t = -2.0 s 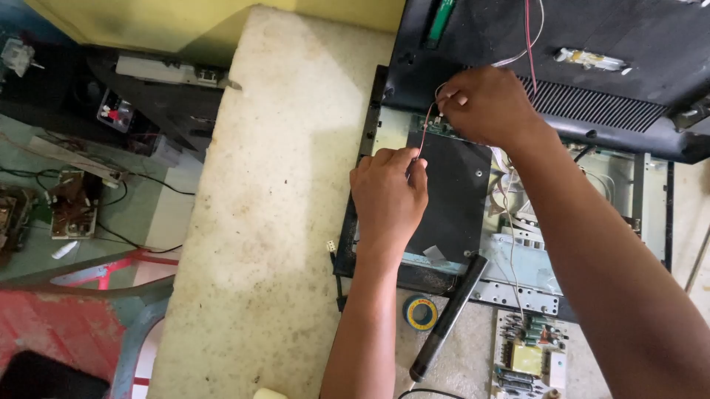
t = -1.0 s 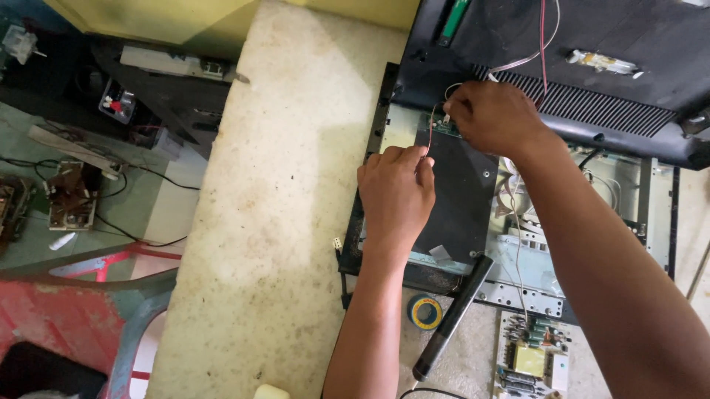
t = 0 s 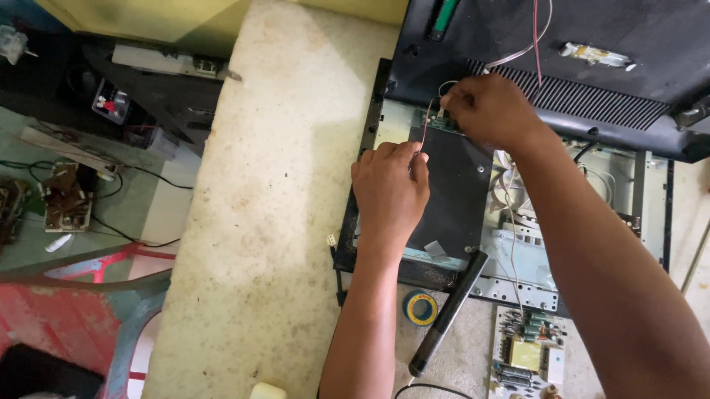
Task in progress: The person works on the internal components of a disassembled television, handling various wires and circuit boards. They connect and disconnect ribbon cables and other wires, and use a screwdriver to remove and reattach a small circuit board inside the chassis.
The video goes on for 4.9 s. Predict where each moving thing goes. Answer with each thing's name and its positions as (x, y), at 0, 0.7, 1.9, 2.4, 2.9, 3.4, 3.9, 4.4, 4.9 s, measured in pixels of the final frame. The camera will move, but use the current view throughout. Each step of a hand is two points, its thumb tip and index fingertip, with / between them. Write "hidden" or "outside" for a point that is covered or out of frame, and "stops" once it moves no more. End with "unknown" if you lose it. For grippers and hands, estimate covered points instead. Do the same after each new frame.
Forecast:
white ribbon cable with reddish stripe: hidden hidden hidden hidden (598, 246) (581, 240) (571, 240) stops
left hand: (419, 155)/(420, 146) (421, 155)/(416, 147) (421, 155)/(417, 146) (420, 158)/(424, 148) (429, 161)/(427, 152) (432, 160)/(428, 153) stops
right hand: (446, 100)/(451, 111) (449, 120)/(447, 105) (446, 121)/(442, 108) (447, 116)/(446, 111) (682, 257)/(682, 241) (652, 243)/(647, 240) (652, 242)/(649, 237) (647, 239)/(643, 233) (648, 239)/(644, 233)

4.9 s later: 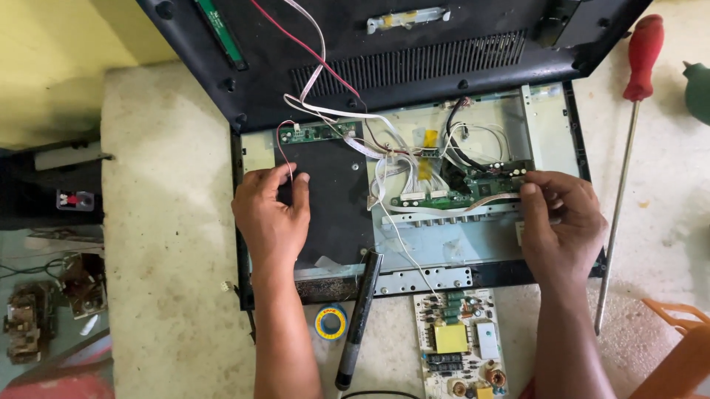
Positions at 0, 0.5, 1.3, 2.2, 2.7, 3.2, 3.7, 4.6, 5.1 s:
thin red and white wire: (287, 162) (283, 159) (278, 164) (279, 184) (280, 195) stops
power supply board with yellow transformer: (458, 344) (458, 344) (458, 344) (458, 344) (458, 344) (459, 347) (462, 345) (437, 325) (433, 336)
left hand: (301, 175)/(295, 168) (301, 178)/(295, 169) (292, 177)/(287, 166) (336, 216)/(316, 188) (440, 322)/(424, 310) (451, 348)/(413, 278) (444, 345)/(421, 314) (401, 342)/(383, 304) (393, 357)/(380, 318)
right hand: (532, 185)/(529, 179) (530, 187)/(533, 177) (537, 184)/(531, 181) (533, 182)/(528, 180) (538, 179)/(534, 169) (539, 302)/(559, 284) (475, 369)/(509, 346) (439, 375)/(482, 333) (438, 377)/(477, 339)

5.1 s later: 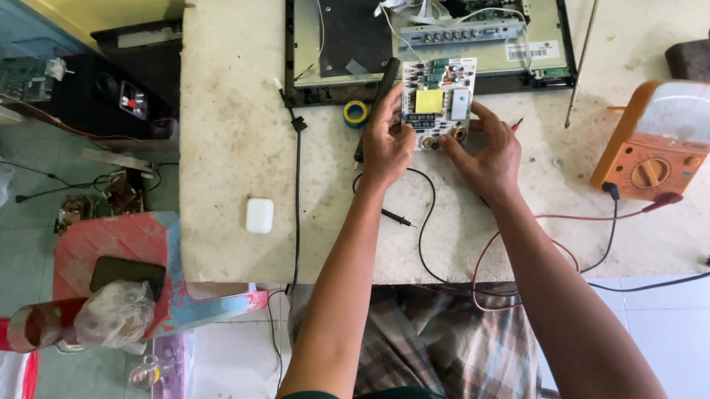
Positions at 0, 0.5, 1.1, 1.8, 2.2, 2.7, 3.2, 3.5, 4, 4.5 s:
power supply board with yellow transformer: (437, 104) (437, 105) (437, 105) (437, 104) (431, 137) stops
left hand: (405, 127)/(397, 79) (406, 131)/(398, 82) (407, 130)/(400, 80) (407, 129)/(400, 82) (415, 125)/(402, 106) (395, 9)/(386, 9) (390, 11)/(385, 10) outside (378, 8)/(385, 4) (382, 7)/outside
right hand: (439, 142)/(470, 104) (441, 140)/(470, 103) (440, 140)/(470, 103) (440, 137)/(469, 104) (462, 135)/(470, 133) (480, 77)/(485, 75) outside outside stops

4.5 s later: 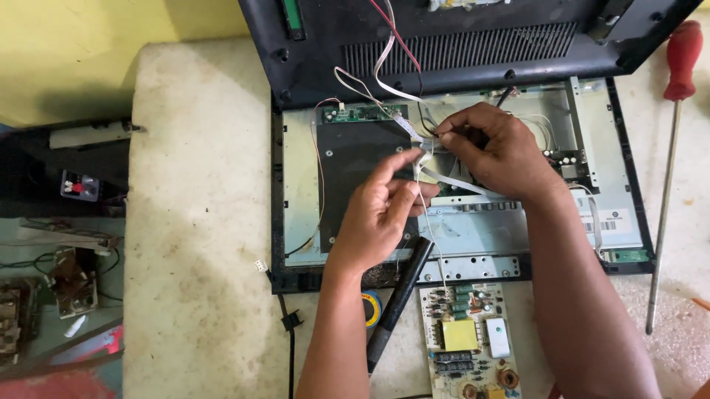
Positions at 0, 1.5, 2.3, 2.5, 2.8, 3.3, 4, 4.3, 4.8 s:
long white ribbon cable: (416, 99) (416, 141) (420, 152) (422, 151) (419, 150) (431, 144) (439, 142) (447, 141) (485, 145)
left hand: (412, 187)/(419, 156) (397, 168)/(395, 140) (392, 169)/(400, 157) (389, 166)/(395, 156) (388, 171)/(396, 152) (425, 180)/(416, 168) (402, 184)/(416, 166) (400, 183)/(417, 167) (408, 182)/(418, 165)
right hand: (446, 142)/(442, 135) (457, 147)/(450, 134) (458, 150)/(456, 144) (463, 140)/(457, 143) (452, 150)/(457, 142) (459, 147)/(464, 142) (461, 147)/(459, 138) (464, 152)/(462, 135) (474, 167)/(465, 145)

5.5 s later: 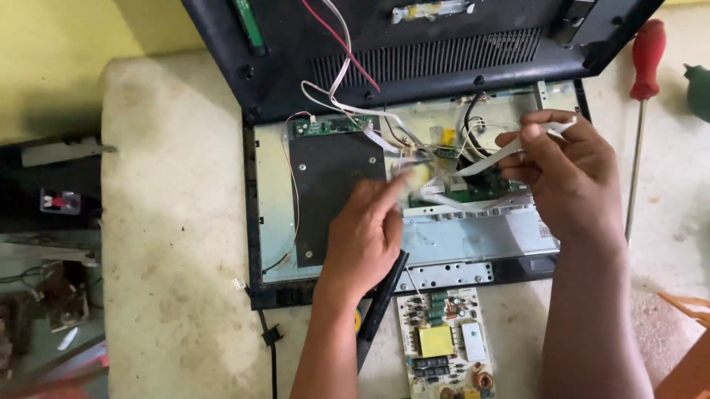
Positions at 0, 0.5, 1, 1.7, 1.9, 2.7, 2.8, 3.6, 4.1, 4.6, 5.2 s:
white ribbon cable with reddish stripe: (466, 206) (468, 230) (476, 205) (490, 207) (491, 212) (454, 232) (498, 229) (460, 226) (490, 227) (442, 221) (443, 226)
long white ribbon cable: (521, 140) (528, 129) (535, 123) (403, 117) stops
left hand: (393, 206)/(408, 177) (410, 230)/(417, 233) (426, 213)/(416, 203) (425, 215)/(423, 198) (430, 219)/(426, 205) (394, 193)/(394, 192) (392, 192)/(393, 191) (396, 196)/(385, 190) (437, 216)/(446, 199) (575, 251)/(584, 244) (590, 259)/(595, 246)
right hand: (529, 130)/(526, 124) (555, 121)/(541, 117) (565, 125)/(552, 111) (572, 203)/(571, 196) (588, 216)/(590, 208) (542, 233)/(524, 206) (575, 207)/(568, 174) (488, 228)/(485, 212) (636, 250)/(629, 236) (632, 258)/(632, 247) (619, 251)/(621, 249)

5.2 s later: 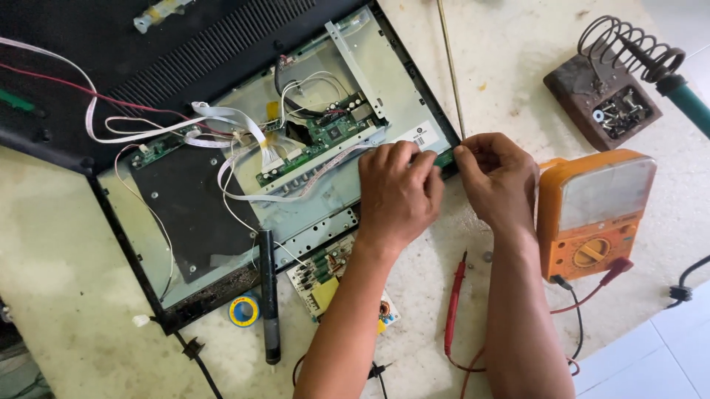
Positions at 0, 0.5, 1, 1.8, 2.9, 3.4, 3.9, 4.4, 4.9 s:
left hand: (429, 171)/(432, 157) (446, 165)/(433, 161) (446, 165)/(432, 158) (447, 165)/(433, 157) (409, 174)/(414, 171) (414, 174)/(424, 169) (431, 181)/(435, 167) (428, 181)/(428, 170) (440, 164)/(433, 169)
right hand: (458, 151)/(462, 148) (460, 149)/(463, 148) (461, 146)/(466, 141) (467, 158)/(457, 149) (454, 166)/(447, 149) (454, 168)/(456, 150) (455, 168)/(456, 146) (454, 170)/(457, 151) (460, 172)/(462, 152)

